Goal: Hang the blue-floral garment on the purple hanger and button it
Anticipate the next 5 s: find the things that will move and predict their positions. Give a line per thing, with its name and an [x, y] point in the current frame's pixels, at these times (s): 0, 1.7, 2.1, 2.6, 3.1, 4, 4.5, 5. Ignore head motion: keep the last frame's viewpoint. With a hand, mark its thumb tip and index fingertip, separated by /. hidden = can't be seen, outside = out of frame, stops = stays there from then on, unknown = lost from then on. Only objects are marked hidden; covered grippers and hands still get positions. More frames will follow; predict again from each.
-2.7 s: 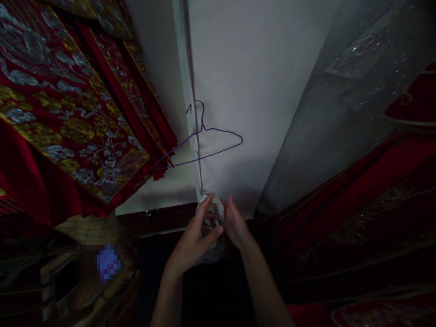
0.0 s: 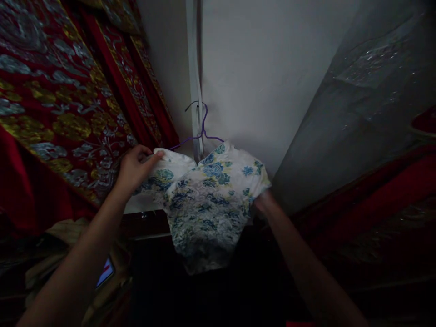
blue-floral white garment: [204, 200] [201, 188] [206, 199] [201, 197] [209, 200] [204, 202] [214, 189] [219, 205]
purple wire hanger: [203, 147] [190, 125] [199, 155] [199, 146] stops
left hand: [161, 153]/[155, 155] [192, 203]/[193, 183] [215, 226]/[216, 227] [225, 232]/[222, 212] [214, 144]/[207, 119] [206, 165]/[194, 131] [209, 190]/[201, 168] [181, 164]/[177, 157]
right hand: [265, 160]/[245, 166] [254, 118]/[245, 124] [262, 154]/[258, 157] [212, 238]/[212, 236] [212, 224]/[220, 233] [203, 159]/[202, 163] [280, 126]/[273, 134] unknown

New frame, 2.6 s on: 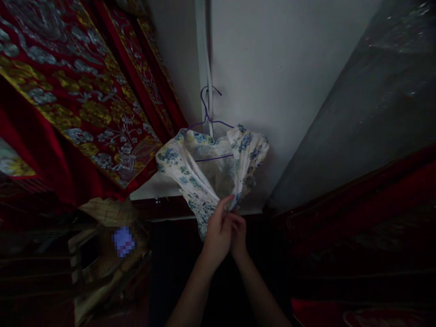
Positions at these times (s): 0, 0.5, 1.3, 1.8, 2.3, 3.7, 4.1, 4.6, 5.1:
blue-floral white garment: [211, 182] [219, 184] [214, 184] [224, 173] [229, 190] [222, 222] [208, 204] [207, 196] [209, 192]
left hand: [234, 214]/[232, 196] [225, 128]/[218, 102] [216, 149]/[205, 115] [219, 175]/[211, 153] [192, 149]/[187, 144] unknown
right hand: [221, 219]/[221, 217] [221, 207]/[229, 215] [214, 143]/[212, 147] [297, 105]/[289, 114] unknown

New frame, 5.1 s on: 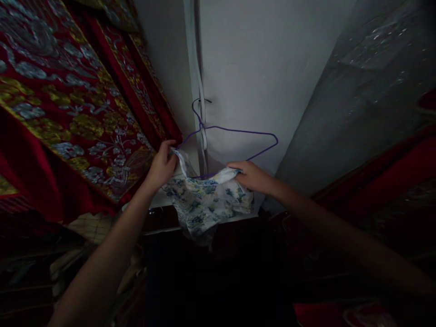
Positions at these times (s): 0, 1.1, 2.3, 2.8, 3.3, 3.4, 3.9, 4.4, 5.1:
blue-floral white garment: [206, 200] [204, 194] [191, 236] [172, 247] [221, 192] [217, 184] [213, 194] [205, 192] [209, 189]
purple wire hanger: [213, 149] [196, 137] [178, 188] [170, 194] [226, 132] [225, 121] [210, 145] stops
left hand: [175, 156]/[177, 146] [166, 151]/[172, 147] [191, 171]/[191, 160] [197, 177]/[200, 163] [169, 183]/[185, 178] [165, 183]/[182, 179] [197, 221]/[197, 217] [194, 221]/[196, 220] [213, 229]/[213, 220]
right hand: [236, 177]/[226, 175] [242, 149]/[228, 151] [208, 182]/[206, 158] [224, 179]/[225, 187] [286, 131]/[278, 141] [285, 124]/[279, 134] [271, 153]/[262, 154] [232, 214]/[227, 218] [210, 217]/[214, 227]

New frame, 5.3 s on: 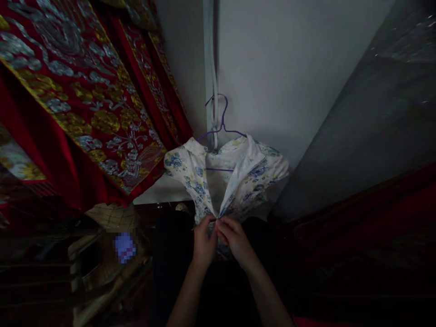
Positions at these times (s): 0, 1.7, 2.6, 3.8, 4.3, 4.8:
blue-floral white garment: [223, 189] [214, 189] [223, 233] [217, 202] [231, 190] [218, 195]
purple wire hanger: [223, 147] [223, 147] [223, 147] [223, 147] [223, 147] [223, 138]
left hand: [219, 223]/[222, 223] [152, 184]/[155, 185] [211, 201]/[221, 194] [186, 158]/[192, 141] [176, 146]/[178, 148] [180, 140]/[176, 141]
right hand: [216, 218]/[220, 231] [225, 211]/[225, 221] [220, 212]/[217, 216] [252, 183]/[240, 181] unknown

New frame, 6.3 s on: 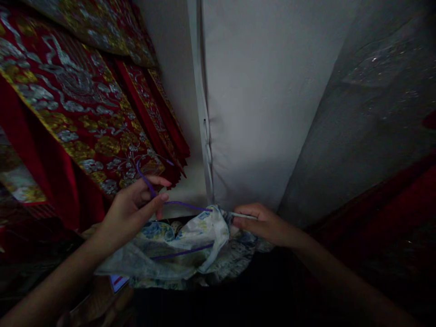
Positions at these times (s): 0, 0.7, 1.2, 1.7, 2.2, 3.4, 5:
blue-floral white garment: [194, 253] [218, 201] [217, 202] [208, 202] [214, 197] [210, 200] [235, 243]
purple wire hanger: [170, 227] [210, 160] stops
left hand: [169, 193]/[168, 183] [212, 215]/[215, 203] [225, 236]/[224, 244] [220, 247]/[224, 257] [225, 250]/[226, 262] [229, 246]/[231, 245] [239, 245]/[240, 253]
right hand: [233, 218]/[241, 231] [271, 145]/[258, 156] [265, 224]/[266, 223] [225, 243]/[227, 248] [224, 250]/[227, 256] [223, 156]/[221, 167] unknown

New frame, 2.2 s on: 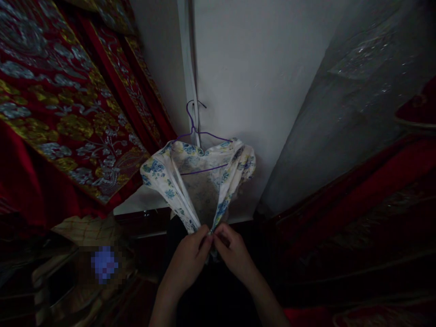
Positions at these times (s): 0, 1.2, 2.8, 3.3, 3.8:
blue-floral white garment: [202, 186] [199, 189] [222, 229] [205, 238] [204, 222]
left hand: [212, 236]/[213, 247] [216, 231]/[218, 230] [226, 230]/[227, 237] [191, 218]/[200, 215] [192, 230]/[191, 225]
right hand: [212, 235]/[214, 241] [212, 143]/[210, 154] unknown

